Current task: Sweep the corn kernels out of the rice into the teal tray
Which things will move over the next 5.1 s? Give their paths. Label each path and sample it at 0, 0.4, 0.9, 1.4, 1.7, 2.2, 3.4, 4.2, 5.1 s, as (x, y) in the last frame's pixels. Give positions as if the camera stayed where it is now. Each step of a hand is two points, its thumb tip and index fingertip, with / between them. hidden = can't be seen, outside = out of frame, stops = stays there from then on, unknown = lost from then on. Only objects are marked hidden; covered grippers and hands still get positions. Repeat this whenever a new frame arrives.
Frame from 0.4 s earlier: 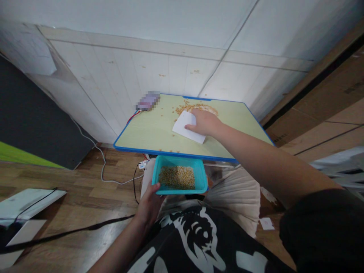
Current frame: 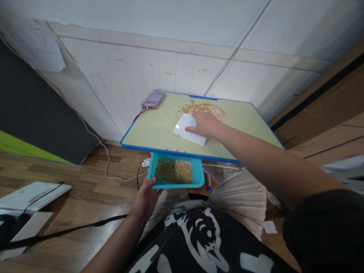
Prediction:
teal plastic tray: (176, 171) (176, 171) (176, 171) (173, 173) (174, 173) (173, 172) (189, 178) (191, 178) (192, 179)
white plastic scraper card: (190, 130) (186, 135) (183, 139) (180, 140) (179, 140) (181, 141) (204, 116) (199, 121) (201, 123)
left hand: (156, 175)/(158, 165) (155, 176)/(158, 166) (156, 175)/(158, 165) (152, 175)/(156, 168) (152, 175)/(157, 169) (153, 175)/(157, 168) (168, 177)/(170, 169) (170, 178)/(173, 168) (171, 177)/(174, 168)
right hand: (185, 130)/(190, 121) (181, 136)/(184, 127) (179, 140)/(182, 130) (175, 141)/(178, 131) (176, 141)/(177, 131) (177, 143)/(178, 132) (218, 116)/(211, 119) (207, 119)/(201, 121) (207, 122)/(203, 123)

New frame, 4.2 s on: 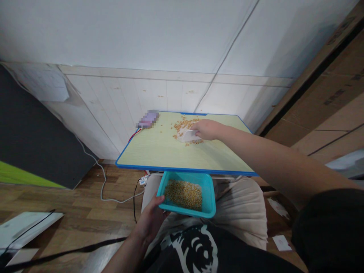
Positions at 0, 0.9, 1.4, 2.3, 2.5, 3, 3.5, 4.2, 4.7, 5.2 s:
teal plastic tray: (187, 193) (188, 194) (188, 194) (191, 195) (191, 195) (191, 195) (191, 195) (192, 195) stops
white plastic scraper card: (190, 136) (192, 137) (195, 142) (194, 132) (186, 134) (172, 145) (177, 146) (188, 150) (224, 131) (221, 137)
left hand: (165, 195)/(169, 184) (166, 194)/(170, 184) (166, 194)/(170, 184) (170, 195)/(174, 185) (170, 195)/(174, 187) (170, 196)/(172, 184) (170, 195)/(173, 184) (171, 194)/(175, 184) (173, 195)/(176, 186) (174, 196)/(177, 186)
right hand: (197, 134)/(192, 136) (198, 136)/(194, 138) (201, 139)/(196, 142) (203, 133)/(196, 134) (194, 132)/(187, 135) (181, 141)/(175, 144) (185, 142)/(180, 145) (196, 146)/(191, 149) (226, 131)/(220, 129) (222, 136)/(216, 136)

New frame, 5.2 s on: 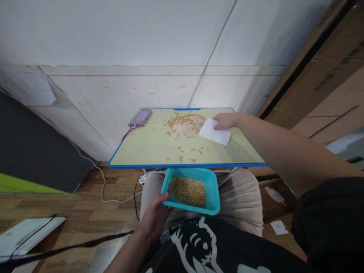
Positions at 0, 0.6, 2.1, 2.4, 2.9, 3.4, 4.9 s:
white plastic scraper card: (215, 131) (207, 135) (201, 128) (200, 129) (200, 132) (198, 132) (198, 140)
right hand: (216, 130)/(211, 130) (208, 133)/(202, 133) (201, 126)/(194, 124) (200, 128)/(193, 126) (201, 130)/(194, 130) (200, 130)/(192, 129) (200, 138)/(192, 138)

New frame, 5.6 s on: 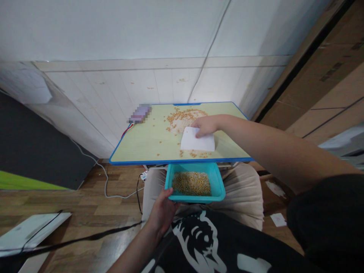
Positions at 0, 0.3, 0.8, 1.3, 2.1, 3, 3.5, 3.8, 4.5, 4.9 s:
white plastic scraper card: (197, 140) (197, 135) (151, 134) (155, 151) (181, 152) (192, 151) (194, 151) (192, 146) (217, 128) (211, 135)
right hand: (199, 138)/(192, 139) (199, 134)/(192, 135) (162, 130)/(155, 133) (164, 145)/(155, 150) (190, 143)/(182, 148) (199, 144)/(193, 148) (201, 144)/(194, 148) (200, 142)/(194, 147) (216, 127)/(212, 125) (208, 134)/(204, 134)

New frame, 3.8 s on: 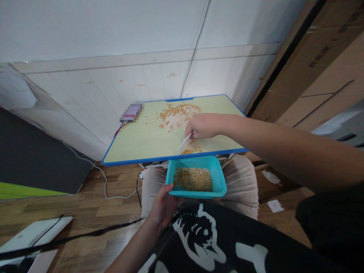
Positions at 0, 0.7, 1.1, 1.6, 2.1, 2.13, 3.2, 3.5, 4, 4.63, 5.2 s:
white plastic scraper card: (186, 142) (210, 122) (204, 129) (201, 134) (200, 135) (200, 135) (201, 138) (202, 139) (203, 142) (203, 143) (203, 138)
left hand: (175, 182)/(179, 173) (173, 182)/(176, 171) (168, 181)/(172, 170) (169, 180)/(174, 170) (171, 181)/(176, 171) (171, 181)/(176, 171) (174, 180)/(178, 170) stops
right hand: (194, 137)/(188, 142) (210, 121)/(205, 119) (202, 129)/(198, 129) (198, 134)/(195, 134) (198, 135)/(195, 135) (198, 135)/(194, 135) (199, 139)/(195, 139) (198, 140)/(196, 139) (202, 141)/(196, 141) (202, 144)/(197, 144) (201, 138)/(197, 138)

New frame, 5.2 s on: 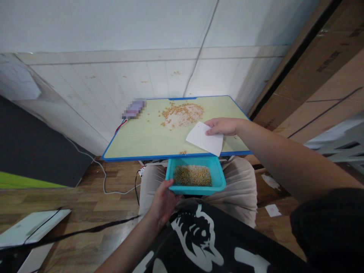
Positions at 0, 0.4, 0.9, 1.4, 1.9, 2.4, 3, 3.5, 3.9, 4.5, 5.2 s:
teal plastic tray: (196, 175) (195, 176) (192, 175) (191, 176) (191, 175) (191, 175) (191, 175) (191, 175) (190, 177) (189, 176) (184, 176)
white plastic scraper card: (205, 138) (206, 126) (191, 141) (191, 142) (193, 143) (195, 135) (194, 141) (189, 142) (207, 161) (215, 165) (204, 131)
left hand: (175, 178)/(179, 171) (175, 178)/(179, 170) (171, 178)/(174, 169) (170, 179)/(174, 169) (170, 178)/(175, 170) (171, 179)/(174, 170) (171, 179)/(174, 170) (171, 180)/(174, 170) (174, 189)/(173, 171) (170, 183)/(174, 173) (166, 183)/(168, 175)
right hand: (203, 138)/(198, 137) (204, 126)/(200, 123) (190, 139)/(185, 140) (188, 144)/(184, 144) (188, 146)/(185, 144) (191, 137)/(189, 135) (194, 143)/(190, 141) (194, 142)/(196, 142) (210, 164)/(213, 164) (217, 167)/(217, 166) (209, 130)/(205, 131)

